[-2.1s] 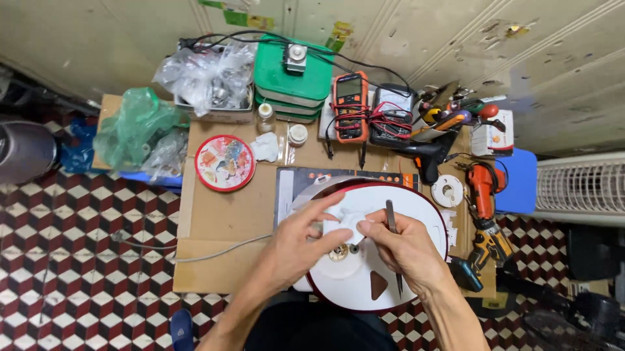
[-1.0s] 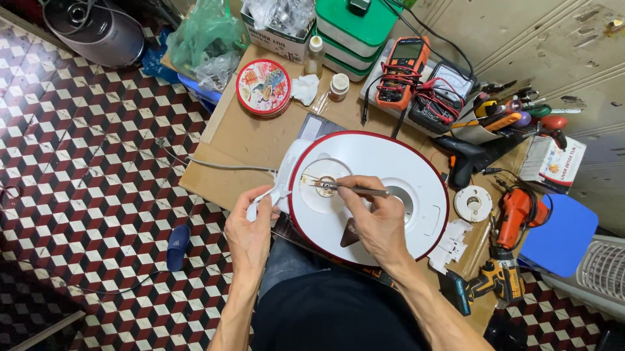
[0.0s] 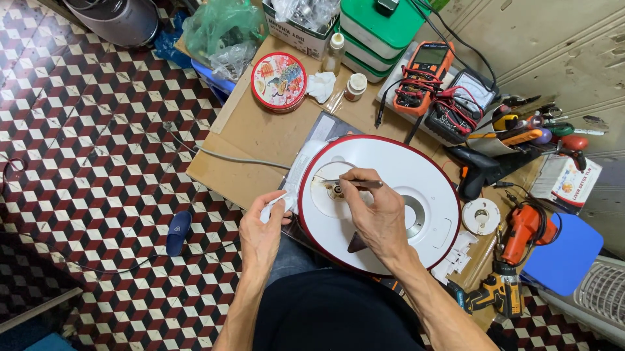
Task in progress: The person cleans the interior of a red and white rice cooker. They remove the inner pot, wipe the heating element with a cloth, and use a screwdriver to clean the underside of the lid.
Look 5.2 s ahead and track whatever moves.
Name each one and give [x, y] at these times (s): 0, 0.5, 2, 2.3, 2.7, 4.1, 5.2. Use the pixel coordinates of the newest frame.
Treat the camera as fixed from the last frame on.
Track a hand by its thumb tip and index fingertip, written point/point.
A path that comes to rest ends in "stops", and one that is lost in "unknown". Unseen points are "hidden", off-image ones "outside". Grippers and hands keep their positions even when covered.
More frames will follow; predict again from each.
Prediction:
metal tweezers: [353, 182] [342, 189] [344, 183] [352, 171] [388, 179] [360, 196] [338, 175]
white tissue wipe: [276, 205] [277, 203] [285, 197] [300, 188] [309, 193] [300, 201] [290, 194]
left hand: [281, 201]/[284, 194] [282, 199]/[286, 192] [291, 194]/[292, 183] [306, 188]/[306, 175] [312, 199]/[310, 180] [305, 207]/[307, 193] [296, 199]/[298, 184]
right hand: [344, 185]/[347, 177] [331, 192]/[332, 185] [333, 187]/[337, 178] [338, 175]/[342, 165] [378, 180]/[384, 172] [348, 198]/[352, 191] [329, 178]/[332, 171]

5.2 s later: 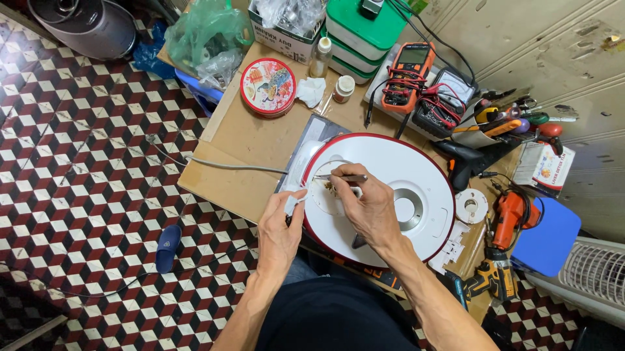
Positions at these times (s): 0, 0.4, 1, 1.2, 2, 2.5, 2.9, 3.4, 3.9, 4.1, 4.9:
metal tweezers: [343, 177] [344, 179] [373, 195] [365, 195] [380, 192] [371, 182] [366, 188] [365, 193] [381, 194] [382, 194] [374, 189]
white tissue wipe: [295, 200] [295, 201] [311, 187] [312, 180] [313, 180] [321, 186] [320, 185] [318, 186] [311, 177] [310, 181] [308, 185]
left hand: [302, 204]/[302, 189] [301, 204]/[302, 190] [317, 193]/[317, 179] [320, 188]/[312, 184] [318, 189]/[311, 187] [323, 195]/[318, 184] [322, 195]/[316, 184] [322, 193]/[315, 182] [317, 185]/[311, 179] [312, 185]/[312, 188] [300, 189]/[306, 181]
right hand: [334, 181]/[336, 174] [336, 183]/[336, 177] [362, 199]/[365, 190] [354, 199]/[356, 190] [370, 195]/[373, 185] [361, 186]/[363, 181] [356, 190]/[359, 184] [355, 196]/[358, 187] [368, 196]/[371, 188] [369, 194]/[374, 186] [365, 193]/[368, 181]

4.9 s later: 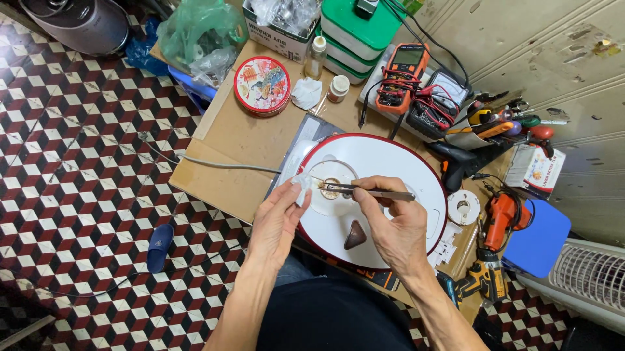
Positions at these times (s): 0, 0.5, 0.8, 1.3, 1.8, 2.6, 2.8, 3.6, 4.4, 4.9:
metal tweezers: [368, 191] [360, 194] [358, 199] [353, 199] [352, 198] [359, 197] [359, 197] [351, 198] [365, 197] [343, 200]
white tissue wipe: [302, 186] [291, 194] [291, 196] [291, 197] [292, 197] [292, 198] [293, 198] [291, 199] [292, 198] [298, 201]
left hand: [294, 190]/[299, 182] [285, 196]/[290, 187] [285, 197]/[290, 189] [285, 198]/[290, 191] [286, 199]/[291, 192] [283, 200]/[290, 192] [284, 199]/[290, 193] [284, 200]/[291, 193] [284, 199]/[290, 192] [292, 201]/[299, 193]
right hand: [359, 195]/[362, 183] [350, 200]/[348, 188] [348, 205]/[345, 193] [343, 206]/[341, 195] [343, 206]/[342, 195] [349, 204]/[347, 194] [350, 202]/[348, 191] [342, 206]/[341, 196] [354, 203]/[353, 192] [336, 205]/[336, 196]

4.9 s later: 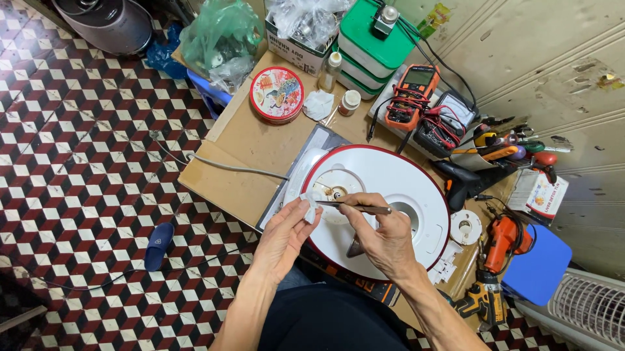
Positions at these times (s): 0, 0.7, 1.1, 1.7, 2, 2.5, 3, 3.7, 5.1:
metal tweezers: [353, 207] [377, 211] [390, 206] [367, 193] [379, 188] [385, 197] [383, 198] [355, 198] [382, 219]
white tissue wipe: [308, 206] [319, 200] [330, 209] hidden hidden hidden hidden hidden hidden
left hand: [303, 205]/[309, 198] [307, 205]/[305, 196] [329, 211]/[327, 205] [331, 198]/[324, 194] [334, 200]/[331, 194] [343, 206]/[342, 192] [340, 189]/[335, 187] [329, 193]/[329, 185] [332, 211]/[332, 196]
right hand: [347, 211]/[346, 203] [370, 216]/[372, 205] [382, 209]/[385, 200] [362, 199]/[361, 191] [371, 193]/[373, 182] [380, 202]/[382, 192] [377, 202]/[380, 192] [355, 207]/[354, 196] [376, 221]/[373, 211]

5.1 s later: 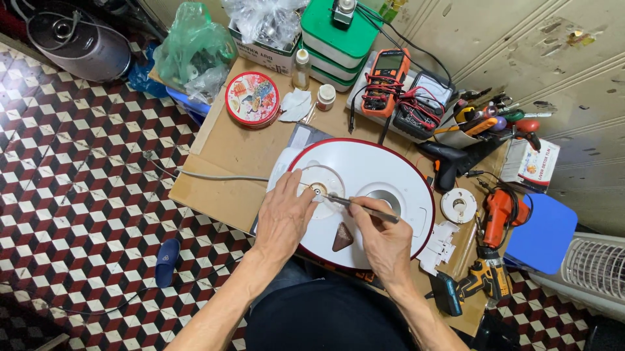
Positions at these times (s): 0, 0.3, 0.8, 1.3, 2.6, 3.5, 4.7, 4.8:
metal tweezers: [361, 208] [351, 201] [357, 202] [353, 209] [352, 214] [345, 209] [385, 207] [385, 208]
white tissue wipe: hidden hidden hidden hidden [266, 191] [270, 212] hidden hidden
left hand: [314, 206]/[311, 191] [314, 205]/[312, 190] [309, 205]/[300, 185] [309, 205]/[308, 189] [264, 190]/[262, 189] [262, 215]/[268, 205] [266, 185]/[270, 185] [266, 183]/[271, 183]
right hand: [355, 210]/[352, 201] [344, 205]/[340, 199] [350, 198]/[345, 196] [353, 204]/[345, 199] [348, 218]/[343, 207] [334, 213]/[328, 200] [386, 208]/[388, 202] [388, 207]/[389, 201]

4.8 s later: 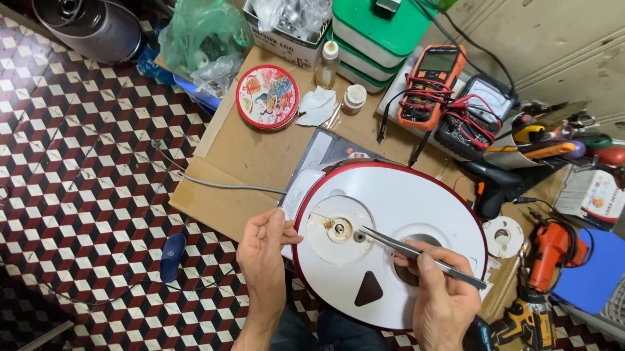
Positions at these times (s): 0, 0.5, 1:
metal tweezers: [423, 257] [448, 281] [445, 283]
left hand: [275, 217]/[282, 214] [278, 197]/[283, 198] [284, 187]/[289, 189]
right hand: [427, 258]/[428, 249] [466, 287]/[459, 279] [468, 291]/[462, 281]

